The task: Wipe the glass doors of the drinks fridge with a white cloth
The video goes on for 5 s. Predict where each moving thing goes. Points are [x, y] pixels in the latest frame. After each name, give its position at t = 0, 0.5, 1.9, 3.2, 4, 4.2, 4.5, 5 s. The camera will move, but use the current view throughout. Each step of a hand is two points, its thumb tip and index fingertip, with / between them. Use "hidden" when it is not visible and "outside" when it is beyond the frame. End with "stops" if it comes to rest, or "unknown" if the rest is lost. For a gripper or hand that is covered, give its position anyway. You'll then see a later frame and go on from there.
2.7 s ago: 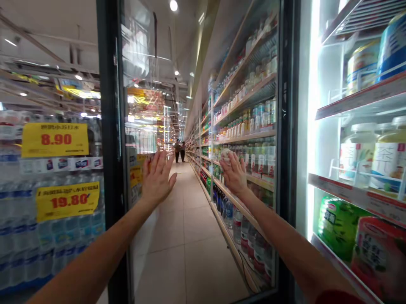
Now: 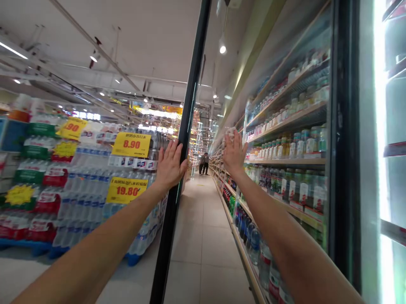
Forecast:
white cloth: [230, 137] [206, 150] [230, 194] [272, 193] [306, 237] [320, 222] [324, 260] [256, 244]
left hand: [187, 160]/[182, 144] [187, 160]/[183, 145] [213, 193]/[214, 176] [230, 212]/[235, 197] [232, 215]/[237, 200] [230, 217]/[237, 203] [227, 230]/[233, 214] [214, 244]/[220, 228]
right hand: [227, 147]/[224, 135] [206, 163]/[200, 153] [234, 207]/[224, 200] [267, 210]/[263, 196] [298, 248]/[299, 232] [312, 235]/[314, 219] [316, 268]/[318, 252] [256, 258]/[249, 242]

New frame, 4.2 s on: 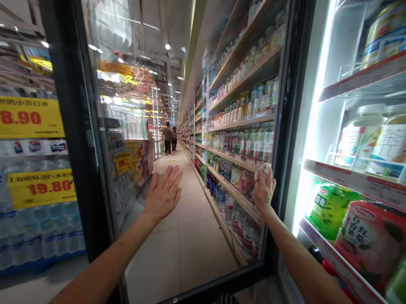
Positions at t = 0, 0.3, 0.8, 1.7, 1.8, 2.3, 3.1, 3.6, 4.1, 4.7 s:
white cloth: [265, 172] [265, 201] [211, 206] [146, 180] [127, 220] [108, 216] [101, 144] [133, 133] [169, 116] [234, 118]
left hand: [180, 189]/[184, 173] [178, 202]/[181, 185] [164, 220]/[166, 203] [121, 234]/[117, 213] [109, 230]/[99, 209] [87, 228]/[71, 207] [82, 187]/[60, 161] [104, 169]/[90, 143] [140, 157]/[131, 134] [166, 154]/[160, 134]
right hand: [258, 184]/[260, 171] [259, 208]/[262, 196] [212, 217]/[204, 206] [149, 200]/[135, 190] [139, 233]/[124, 229] [118, 232]/[104, 228] [112, 161]/[100, 153] [143, 152]/[129, 141] [171, 139]/[162, 126] [223, 131]/[223, 118]

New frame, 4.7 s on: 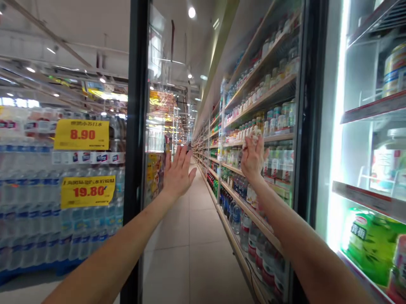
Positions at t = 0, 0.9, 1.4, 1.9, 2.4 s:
white cloth: [254, 138] [252, 156] [240, 163] [243, 178] [244, 192]
left hand: [193, 168]/[190, 151] [195, 169]/[192, 151] [196, 172]/[192, 154] [194, 185]/[190, 166] [190, 196]/[189, 179]
right hand: [243, 149]/[244, 137] [247, 170]/[244, 159] [237, 179]/[234, 165] [240, 193]/[237, 180] [242, 206]/[240, 193]

